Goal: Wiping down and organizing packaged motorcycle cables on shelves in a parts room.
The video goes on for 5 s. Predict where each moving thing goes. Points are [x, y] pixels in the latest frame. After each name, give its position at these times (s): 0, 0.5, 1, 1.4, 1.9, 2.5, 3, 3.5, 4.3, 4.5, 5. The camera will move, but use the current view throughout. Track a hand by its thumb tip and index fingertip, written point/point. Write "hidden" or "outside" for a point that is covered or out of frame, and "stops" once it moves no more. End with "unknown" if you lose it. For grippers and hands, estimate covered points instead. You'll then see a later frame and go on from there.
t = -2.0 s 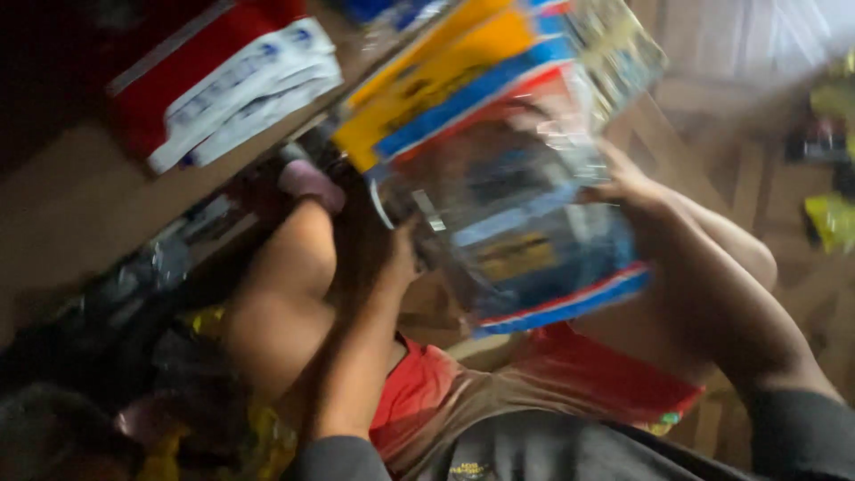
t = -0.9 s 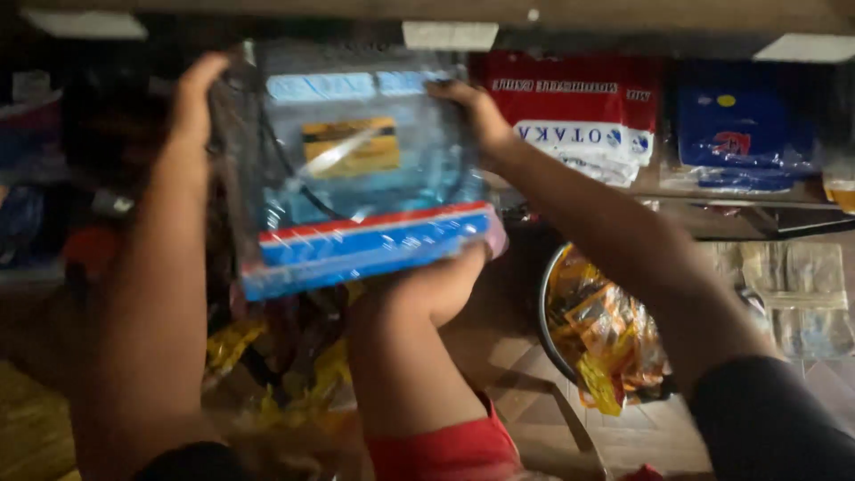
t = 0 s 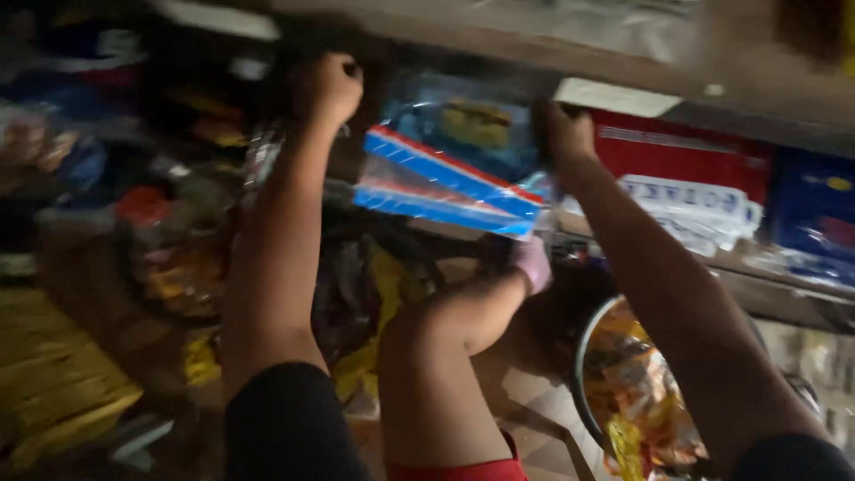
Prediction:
stack of clear cable packets with blue and red stripes: [457, 147] [571, 258] stops
stack of black and red motorcycle cable packets: [214, 114] [214, 114] [214, 114] [214, 114] [256, 167] [310, 210] [403, 333] outside [722, 412] [758, 424] [687, 363]
blue control cable packet: hidden hidden hidden hidden hidden hidden hidden hidden [406, 355] [416, 356] [448, 361]
left hand: [352, 74]/[341, 78] [302, 177]/[285, 177] [331, 131]/[278, 85] [327, 136]/[281, 80] [289, 170]/[249, 102] [258, 272]/[214, 221] [380, 352]/[361, 330] outside/[510, 458] [679, 466]/[700, 456] [707, 471]/[717, 458] [458, 320]/[432, 329]
right hand: [546, 104]/[546, 107] [574, 198]/[601, 146] [665, 453]/[650, 411] [648, 455]/[635, 432] [662, 453]/[647, 430] [493, 376]/[490, 354] [342, 390]/[359, 295] [499, 435]/[473, 416] [714, 429]/[706, 419] [726, 430]/[720, 436] [735, 382]/[778, 403]

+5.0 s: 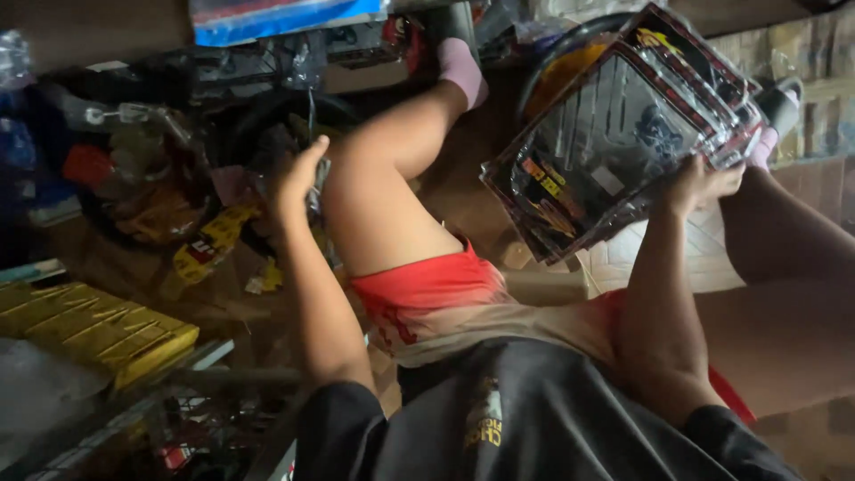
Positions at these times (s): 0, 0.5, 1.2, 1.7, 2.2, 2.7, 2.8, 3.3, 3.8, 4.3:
stack of black and red motorcycle cable packets: [621, 140] [627, 156] [672, 157] [648, 173] [652, 187] [638, 177] [632, 175] [641, 169] [646, 167] [632, 71]
blue control cable packet: [271, 159] [267, 135] [596, 185] [614, 170] [616, 183] [607, 175] [604, 177] [607, 174] [607, 172] [587, 67]
left hand: [320, 138]/[310, 159] [273, 163]/[253, 160] [535, 184]/[530, 184] [554, 167]/[544, 159] [566, 165]/[557, 171] [550, 170]/[534, 139] [545, 169]/[532, 138] [553, 169]/[540, 147] [540, 168]/[528, 153] [515, 170]/[518, 151]
right hand: [694, 153]/[747, 163] [608, 187]/[645, 168] [680, 194]/[686, 186] [637, 195]/[671, 209] [639, 197]/[651, 200] [645, 194]/[671, 215] [640, 197]/[662, 215] [629, 188]/[655, 218] [646, 187]/[656, 211] [591, 179]/[650, 161]

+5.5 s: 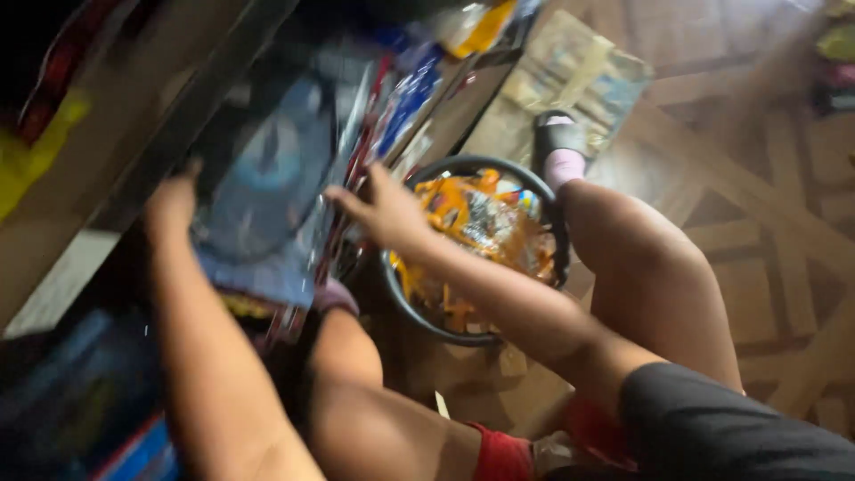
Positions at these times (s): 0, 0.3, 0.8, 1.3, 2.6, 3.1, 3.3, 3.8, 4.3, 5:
stack of black and red motorcycle cable packets: [287, 200] [245, 194] stops
blue control cable packet: [274, 167] [289, 133] [332, 135] [432, 197] [381, 316] [389, 311] [391, 305] [393, 295] [403, 317] [405, 321]
small grey wiping cloth: hidden [223, 164] [294, 209] [324, 231] [302, 423] [334, 368] [386, 383] [287, 264] [295, 327] [306, 268]
left hand: [196, 161]/[170, 174] [205, 127]/[167, 118] [289, 186]/[266, 186] [311, 235]/[310, 203] [286, 447]/[233, 377] [408, 355]/[378, 328] [420, 386]/[358, 357] [308, 257]/[279, 244] [327, 340]/[299, 313] [322, 283]/[286, 258]
right hand: [330, 193]/[359, 172] [343, 174]/[365, 182] [375, 162]/[380, 152] [502, 181]/[481, 134] [436, 290]/[431, 280] [438, 291]/[436, 276] [439, 280]/[424, 251] [443, 277]/[413, 240] [427, 286]/[428, 275] [434, 301]/[434, 287]

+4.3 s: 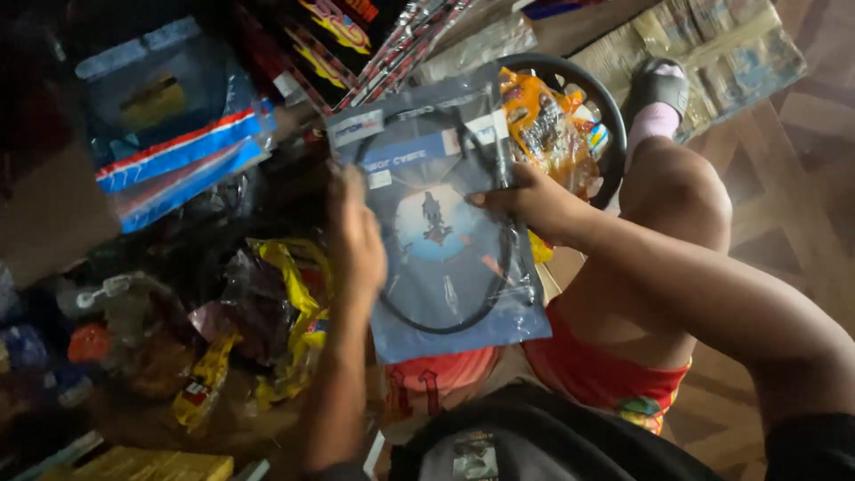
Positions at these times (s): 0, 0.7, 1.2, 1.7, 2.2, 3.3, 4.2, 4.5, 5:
blue control cable packet: [438, 220] [440, 223] [431, 238] [438, 218] [429, 212] [441, 225] [444, 220] [438, 198] [418, 237]
small grey wiping cloth: [341, 180] [371, 131] [486, 101] [497, 175] [456, 299] [400, 237] [456, 101] [480, 250] [460, 171]
left hand: [364, 206]/[349, 169] [381, 152]/[357, 114] [490, 116]/[485, 74] [495, 213]/[513, 174] [486, 352]/[499, 316] [417, 251]/[385, 199] [484, 131]/[469, 78] [518, 301]/[522, 252] [473, 200]/[451, 144]
right hand: [475, 200]/[479, 193] [477, 214]/[481, 205] [474, 221]/[481, 209] [490, 217]/[481, 192] [486, 196]/[481, 183] [493, 214]/[494, 209] [493, 211]/[487, 194] [527, 221]/[498, 194] [478, 194]/[470, 197]

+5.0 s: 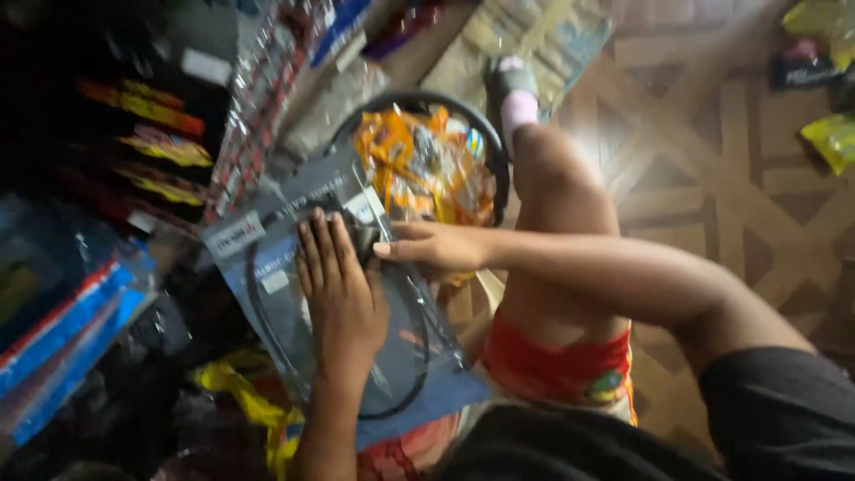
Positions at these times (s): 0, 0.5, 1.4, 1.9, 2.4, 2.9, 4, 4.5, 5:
blue control cable packet: [341, 307] [361, 295] [381, 269] [370, 288] [359, 286] [361, 294] [379, 306] [440, 220] [419, 214]
small grey wiping cloth: [354, 234] [401, 336] [290, 360] hidden hidden hidden hidden [329, 255] [316, 246]
left hand: [377, 257]/[336, 212] [455, 372]/[432, 325] [315, 340]/[281, 308] [337, 393]/[308, 365] [334, 212]/[285, 176] [393, 305]/[348, 264] [472, 355]/[460, 308] [355, 245]/[332, 232] [334, 230]/[310, 222]
right hand: [382, 248]/[381, 248] [405, 250]/[395, 238] [452, 170]/[453, 107] [414, 242]/[395, 207] [421, 245]/[387, 216] [415, 256]/[393, 234] [440, 249]/[420, 230] [505, 133]/[488, 120] [489, 136]/[492, 125]

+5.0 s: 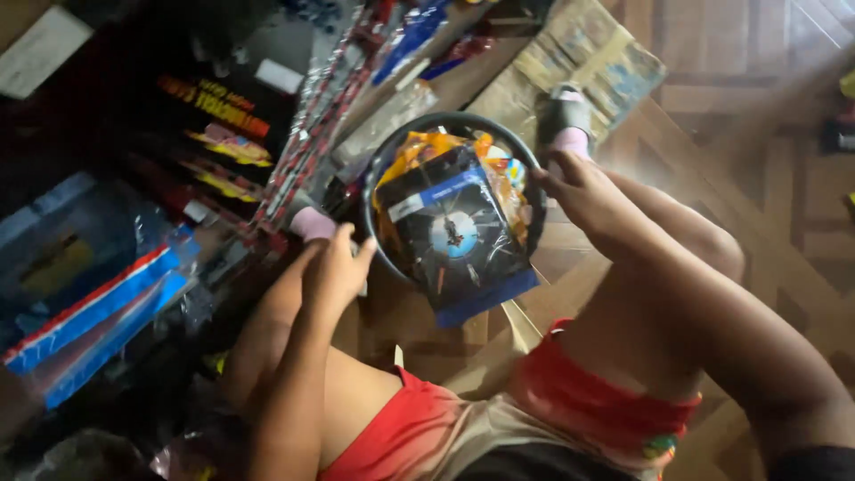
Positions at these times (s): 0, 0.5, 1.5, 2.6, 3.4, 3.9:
small grey wiping cloth: [355, 254] [388, 233] [473, 179] [433, 218] hidden hidden
single black and red motorcycle cable packet: [243, 87] [243, 87] [434, 125] [414, 127] [404, 225] [408, 224]
left hand: [374, 241]/[352, 230] [336, 165]/[303, 153] [505, 221]/[477, 213] [459, 197]/[466, 186] [381, 184]/[356, 151] [343, 153]/[325, 103]
right hand: [535, 169]/[539, 159] [540, 222]/[529, 203] [459, 121]/[454, 109] [441, 238]/[472, 150] [442, 251]/[430, 190] [472, 272]/[441, 220]

